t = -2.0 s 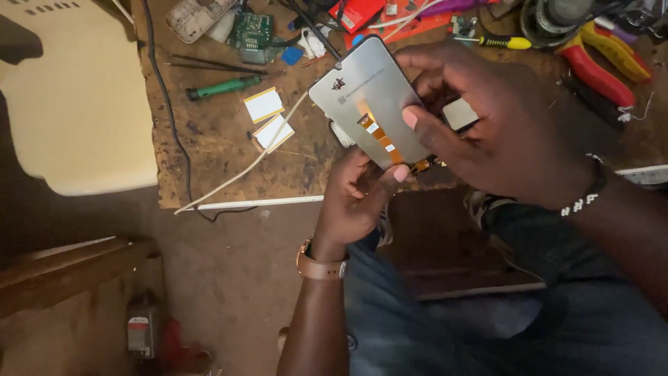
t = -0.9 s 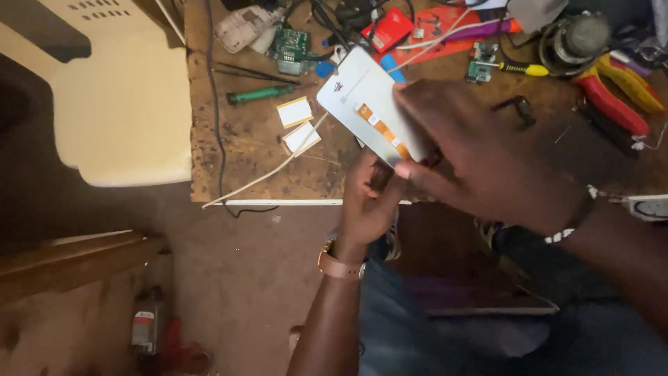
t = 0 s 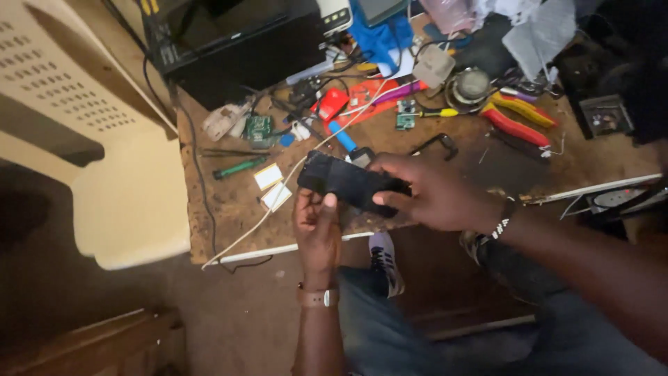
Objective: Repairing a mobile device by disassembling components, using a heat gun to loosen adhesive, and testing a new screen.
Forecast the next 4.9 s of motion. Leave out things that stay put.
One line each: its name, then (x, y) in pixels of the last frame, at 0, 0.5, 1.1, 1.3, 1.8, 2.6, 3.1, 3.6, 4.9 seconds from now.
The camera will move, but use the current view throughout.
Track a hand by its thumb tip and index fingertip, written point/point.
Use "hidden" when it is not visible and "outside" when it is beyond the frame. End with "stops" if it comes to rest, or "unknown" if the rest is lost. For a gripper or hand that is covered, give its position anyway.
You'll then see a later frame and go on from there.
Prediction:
smartphone screen panel with silver back: (353, 185) (355, 172) (509, 24) (496, 36) (499, 33) hidden hidden hidden hidden
left hand: (331, 197)/(318, 182) (326, 198)/(310, 178) (334, 199)/(330, 186) (333, 198)/(330, 186) (370, 199)/(362, 185) (434, 216)/(437, 177) (444, 208)/(436, 175) (462, 219)/(460, 188) (459, 215)/(466, 189)
right hand: (373, 199)/(362, 176) (386, 167)/(389, 169) (556, 31)/(536, 21) (536, 37)/(526, 15) (481, 113)/(466, 78) (431, 197)/(439, 168) (499, 155)/(498, 131) (528, 157)/(522, 124) (524, 151)/(520, 132)

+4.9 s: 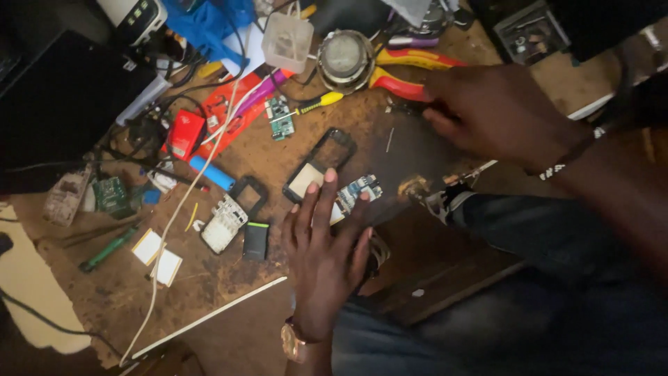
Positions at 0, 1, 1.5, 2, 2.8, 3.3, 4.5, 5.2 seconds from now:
phone circuit board with small white display: (353, 197) (345, 208) (346, 195) stops
black tweezers: (413, 106) (392, 186) (386, 173) (383, 174) (393, 177) (392, 177) (392, 177) (387, 166)
left hand: (369, 228)/(367, 195) (326, 220)/(318, 232) (342, 211)/(328, 194) (350, 216)/(340, 201) (353, 219)/(354, 199) stops
right hand: (433, 115)/(423, 90) (400, 178)/(389, 163) (429, 184)/(397, 170) (421, 180)/(390, 167) (441, 180)/(402, 162) (440, 178)/(403, 164) (441, 179)/(401, 167) (423, 164)/(398, 153)

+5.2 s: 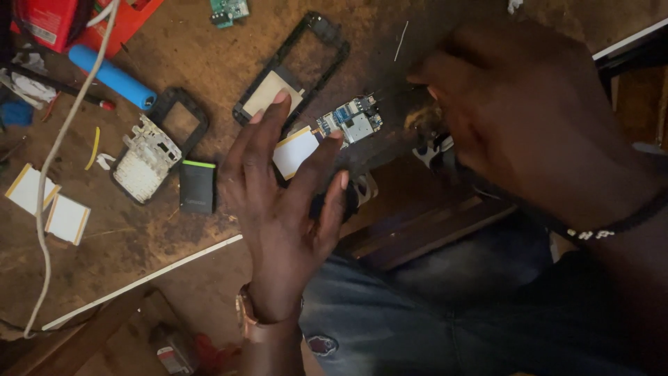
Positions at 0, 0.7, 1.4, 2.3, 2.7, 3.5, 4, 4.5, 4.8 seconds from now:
phone circuit board with small white display: (329, 134) (330, 132) (329, 135) (339, 137) (340, 137) (286, 161) (261, 195) (332, 191) (338, 190)
black phone housing frame with beige patch: (291, 74) (291, 74) (291, 74) (291, 74) (291, 74) (329, 142) (327, 242) (337, 248) (338, 251)
black tweezers: (407, 88) (400, 79) (411, 65) (408, 62) (409, 63) (413, 63) (424, 86) (439, 120) (443, 124)
left hand: (342, 165)/(341, 135) (342, 167)/(345, 139) (341, 167)/(343, 137) (342, 152)/(330, 126) (343, 155)/(334, 128) (267, 201)/(273, 150) (236, 229)/(303, 185) (298, 219)/(354, 173) (302, 223)/(361, 181)
right hand: (448, 90)/(413, 71) (437, 82)/(408, 65) (441, 72)/(413, 49) (443, 71)/(424, 53) (446, 71)/(424, 56) (449, 79)/(424, 56) (416, 122)/(407, 81) (387, 163)/(378, 131) (380, 166)/(375, 140)

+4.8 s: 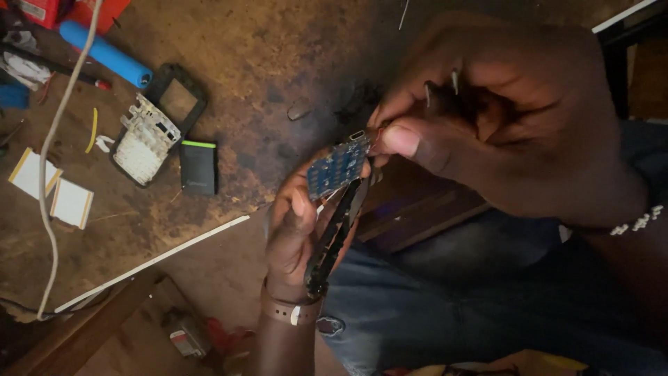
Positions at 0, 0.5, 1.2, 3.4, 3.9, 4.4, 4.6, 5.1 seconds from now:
phone circuit board with small white display: (337, 168) (337, 166) (316, 174) (336, 115) stops
black phone housing frame with beige patch: (338, 230) (334, 230) (310, 235) (263, 68) (264, 100) stops
black tweezers: (446, 98) (449, 87) (441, 39) (422, 6) stops
left hand: (301, 202)/(362, 160) (300, 206)/(359, 156) (270, 226)/(342, 163) (348, 146)/(308, 102) (335, 193)/(252, 114) unknown
right hand: (379, 139)/(373, 113) (389, 125)/(386, 104) (397, 82)/(391, 4) unknown

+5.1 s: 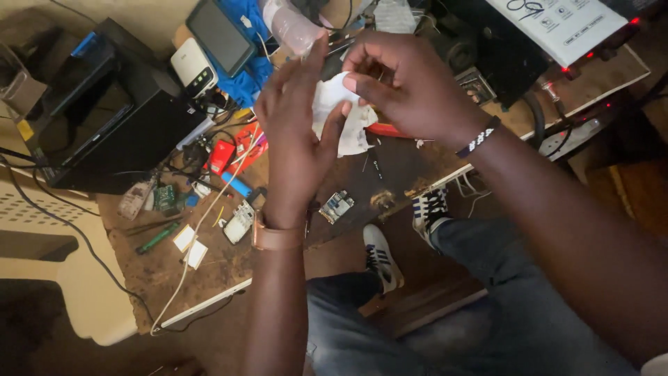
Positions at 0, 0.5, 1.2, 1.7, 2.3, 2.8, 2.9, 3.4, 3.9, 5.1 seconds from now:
crumpled white tissue: (344, 113) (360, 131) (373, 158) (355, 131) (314, 71) stops
small wad of white tissue: hidden hidden (438, 27) (454, 23) (368, 251) (346, 264) (352, 266) (358, 201) (366, 197) hidden
black phone battery with green stripe: (264, 234) (264, 234) (264, 234) (264, 234) (264, 234) (264, 234) (264, 234) (261, 233) (314, 241) (356, 186)
left hand: (344, 100)/(323, 46) (347, 99)/(354, 105) (352, 143)/(356, 141) unknown
right hand: (346, 79)/(348, 81) (350, 92)/(352, 90) (427, 25)/(425, 26) (449, 37)/(441, 22) (363, 239)/(390, 252) (350, 260)/(354, 269) (352, 256)/(361, 265) (374, 197)/(360, 201) (370, 200)/(357, 189) (370, 178)/(359, 177)

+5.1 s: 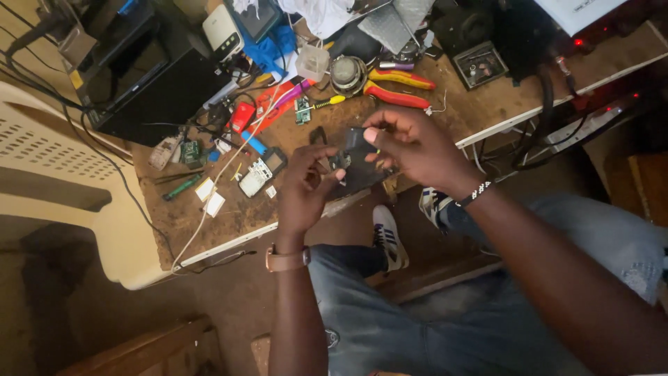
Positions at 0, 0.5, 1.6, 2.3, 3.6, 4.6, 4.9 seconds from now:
phone circuit board with small white display: (338, 164) (349, 180) (355, 136) (345, 151) (345, 160) (348, 157) (351, 158)
black phone housing frame with beige patch: (319, 141) (366, 181) (375, 174) (370, 193) (366, 210) (367, 184) (367, 187)
black phone battery with green stripe: (360, 144) (359, 155) (370, 129) (366, 147) (359, 159) (342, 175) (345, 176)
left hand: (344, 170)/(334, 153) (356, 182)/(359, 161) (353, 139)/(354, 113) (356, 162)/(347, 117) (367, 174)/(358, 129) (362, 166)/(352, 136) (366, 169)/(356, 138)
right hand: (373, 136)/(364, 135) (367, 147)/(356, 147) (378, 120)/(373, 126) (384, 135)/(368, 136) (370, 151)/(365, 151) (371, 152)/(371, 143) (370, 153)/(361, 155)

